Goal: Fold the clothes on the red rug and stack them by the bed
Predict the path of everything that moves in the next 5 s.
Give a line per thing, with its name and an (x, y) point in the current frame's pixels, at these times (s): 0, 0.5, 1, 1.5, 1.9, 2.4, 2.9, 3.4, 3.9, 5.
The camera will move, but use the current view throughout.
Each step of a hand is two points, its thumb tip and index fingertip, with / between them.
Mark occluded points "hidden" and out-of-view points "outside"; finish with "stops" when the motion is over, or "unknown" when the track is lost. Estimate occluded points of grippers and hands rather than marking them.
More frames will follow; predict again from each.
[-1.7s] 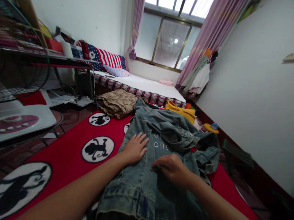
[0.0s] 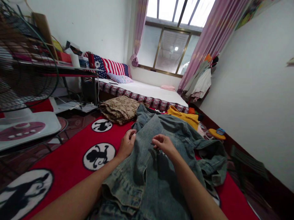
left hand: (135, 133)/(136, 131) (143, 137)/(149, 139) (143, 138)/(147, 132) (147, 140)/(147, 133) (148, 140)/(148, 133) (148, 139)/(148, 129) (144, 131)/(145, 127) (139, 125)/(140, 126) (146, 136)/(146, 133) (140, 132)/(142, 126)
right hand: (151, 139)/(153, 140) (150, 144)/(149, 141) (174, 133)/(174, 135) (181, 135)/(184, 137) (166, 142)/(168, 129) (201, 129)/(205, 126) (192, 138)/(178, 145) (155, 145)/(154, 145) (157, 142)/(160, 137) (170, 130)/(169, 127)

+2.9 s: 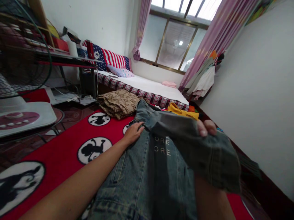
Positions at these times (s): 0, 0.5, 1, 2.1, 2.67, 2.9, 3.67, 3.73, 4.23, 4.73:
blue denim jacket: (161, 156) (158, 157) (156, 157) (157, 155) (154, 152) (155, 155) (155, 158) (155, 158) (156, 161) (156, 162)
left hand: (143, 127)/(144, 123) (138, 120)/(139, 122) (145, 133)/(145, 129) (138, 127)/(141, 122) (132, 126)/(137, 122) (132, 126)/(136, 123) (136, 135)/(138, 128) (136, 139)/(138, 130) (130, 168)/(135, 158) (140, 179)/(146, 177)
right hand: (195, 137)/(178, 143) (154, 142)/(152, 142) (155, 139)/(159, 134) (169, 127)/(169, 125) (144, 120)/(142, 115) (144, 121)/(143, 117) (145, 171)/(141, 159) (144, 172)/(142, 159) (157, 150)/(158, 155) (159, 149)/(161, 153)

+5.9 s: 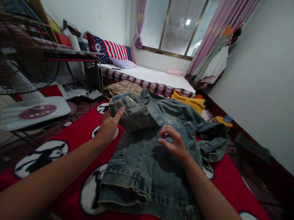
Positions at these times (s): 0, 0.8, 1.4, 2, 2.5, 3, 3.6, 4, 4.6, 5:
blue denim jacket: (157, 144) (158, 145) (159, 144) (159, 140) (158, 144) (159, 144) (155, 145) (155, 146) (148, 139) (147, 140)
left hand: (127, 106)/(127, 105) (130, 184)/(128, 177) (129, 171)/(114, 168) (154, 131)/(154, 121) (154, 130)/(154, 121) (156, 131)/(161, 129) (148, 124)/(152, 113) (145, 116)/(150, 113) (124, 95)/(129, 95) (165, 128)/(168, 121)
right hand: (158, 140)/(159, 136) (157, 147)/(156, 143) (157, 139)/(155, 137) (145, 155)/(146, 153) (217, 134)/(240, 135) (248, 97)/(239, 96) (191, 146)/(191, 138) (194, 167)/(196, 155) (168, 193)/(158, 158) (154, 184)/(147, 166)

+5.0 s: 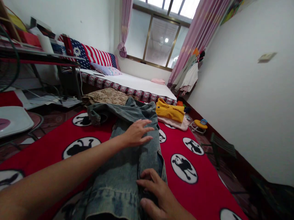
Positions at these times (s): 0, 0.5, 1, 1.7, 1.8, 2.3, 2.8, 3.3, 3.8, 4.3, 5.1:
blue denim jacket: (133, 153) (135, 146) (134, 140) (132, 153) (130, 152) (131, 158) (129, 158) (133, 156) (133, 156) (132, 155) (132, 152)
left hand: (151, 138)/(154, 130) (150, 146)/(149, 139) (151, 147)/(150, 138) (149, 145)/(148, 139) (149, 145)/(148, 139) (133, 141)/(137, 144) (139, 152)/(131, 154) (143, 168)/(154, 178) (139, 162)/(149, 167) (139, 172)/(153, 179) (137, 206)/(156, 218)
right hand: (141, 205)/(134, 184) (157, 122)/(157, 121) (148, 107)/(149, 107) (147, 128)/(148, 120) (150, 136)/(150, 128) (178, 207)/(171, 185) outside/(172, 187) outside/(170, 196) (165, 207)/(168, 206) (174, 216)/(176, 211) (157, 135)/(155, 128)

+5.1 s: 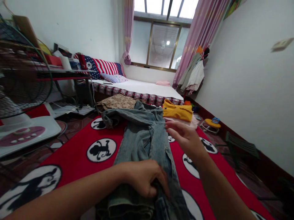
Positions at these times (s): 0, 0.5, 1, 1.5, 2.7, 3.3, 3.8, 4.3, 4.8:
blue denim jacket: (145, 150) (139, 151) (142, 151) (148, 154) (149, 147) (148, 143) (148, 151) (148, 153) (146, 151)
left hand: (154, 197)/(173, 208) (120, 118)/(119, 122) (140, 106)/(137, 102) (141, 159)/(157, 152) (154, 133)/(156, 134) (137, 118)/(136, 120) (140, 121)/(140, 119) (139, 115)/(136, 110) (151, 128)/(151, 121)
right hand: (166, 132)/(164, 126) (144, 139)/(144, 132) (167, 128)/(163, 124) (175, 127)/(166, 127) (171, 120)/(175, 119) (155, 103)/(154, 98) (153, 118)/(154, 112) (159, 128)/(158, 125) (158, 131)/(156, 128)

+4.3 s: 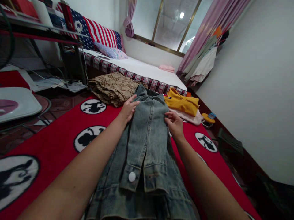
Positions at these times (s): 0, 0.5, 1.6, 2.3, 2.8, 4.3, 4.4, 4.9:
blue denim jacket: (147, 147) (146, 144) (146, 141) (146, 142) (145, 143) (157, 90) (153, 97) (150, 103)
left hand: (141, 103)/(138, 96) (153, 119)/(154, 111) (149, 110)/(150, 107) (153, 123)/(153, 115) (151, 126)/(152, 117) (146, 80)/(144, 71) (151, 96)/(148, 88) (146, 123)/(146, 107)
right hand: (163, 121)/(162, 117) (162, 124)/(160, 121) (178, 156)/(159, 145) (167, 163)/(150, 167) (160, 159)/(155, 163) (181, 89)/(182, 86) (166, 97)/(170, 92) (159, 124)/(157, 111)

